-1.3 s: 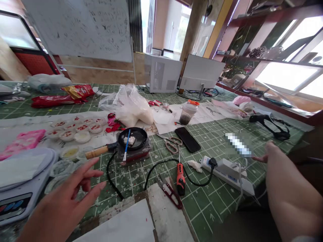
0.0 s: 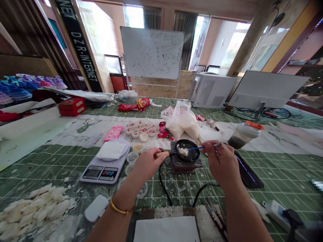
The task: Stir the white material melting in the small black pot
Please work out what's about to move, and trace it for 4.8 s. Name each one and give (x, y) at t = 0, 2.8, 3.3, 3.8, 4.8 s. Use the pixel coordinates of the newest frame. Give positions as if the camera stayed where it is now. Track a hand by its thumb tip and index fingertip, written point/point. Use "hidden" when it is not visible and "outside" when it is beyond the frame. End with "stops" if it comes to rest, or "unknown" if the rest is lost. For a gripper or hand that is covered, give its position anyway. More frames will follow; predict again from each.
right hand: (206, 144)/(203, 147) (201, 150)/(199, 152) (204, 149)/(200, 153) (205, 149)/(201, 153) (203, 148)/(198, 152)

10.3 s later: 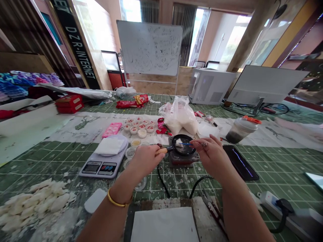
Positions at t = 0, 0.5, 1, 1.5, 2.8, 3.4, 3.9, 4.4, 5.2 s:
blue stirring spatula: (187, 144) (188, 148) (194, 146) (188, 143) (193, 148) (194, 149) (191, 143) (187, 147) (192, 151)

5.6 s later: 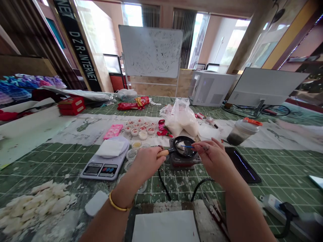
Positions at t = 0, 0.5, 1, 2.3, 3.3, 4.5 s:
blue stirring spatula: (189, 147) (191, 153) (197, 149) (191, 152) (195, 147) (192, 148)
right hand: (199, 149)/(195, 152) (199, 149)/(194, 152) (201, 148)/(196, 151) (200, 149)/(195, 154) (205, 144)/(200, 150) (201, 145)/(196, 151)

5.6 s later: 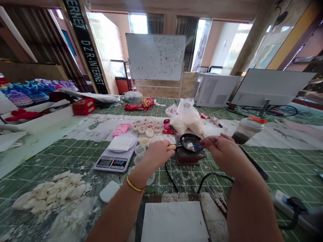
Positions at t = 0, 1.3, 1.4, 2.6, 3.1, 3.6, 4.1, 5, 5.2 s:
blue stirring spatula: (198, 145) (195, 142) (199, 140) (194, 139) (197, 144) (201, 140) (194, 141) (195, 140) (202, 143)

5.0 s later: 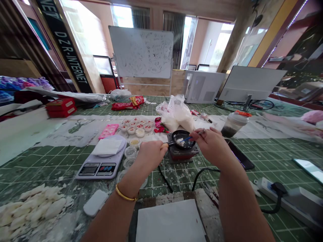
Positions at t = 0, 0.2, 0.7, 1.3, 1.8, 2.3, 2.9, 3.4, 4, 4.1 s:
blue stirring spatula: (187, 138) (194, 141) (188, 136) (186, 139) (193, 140) (188, 137) (188, 137) (188, 140) (194, 140) (188, 138)

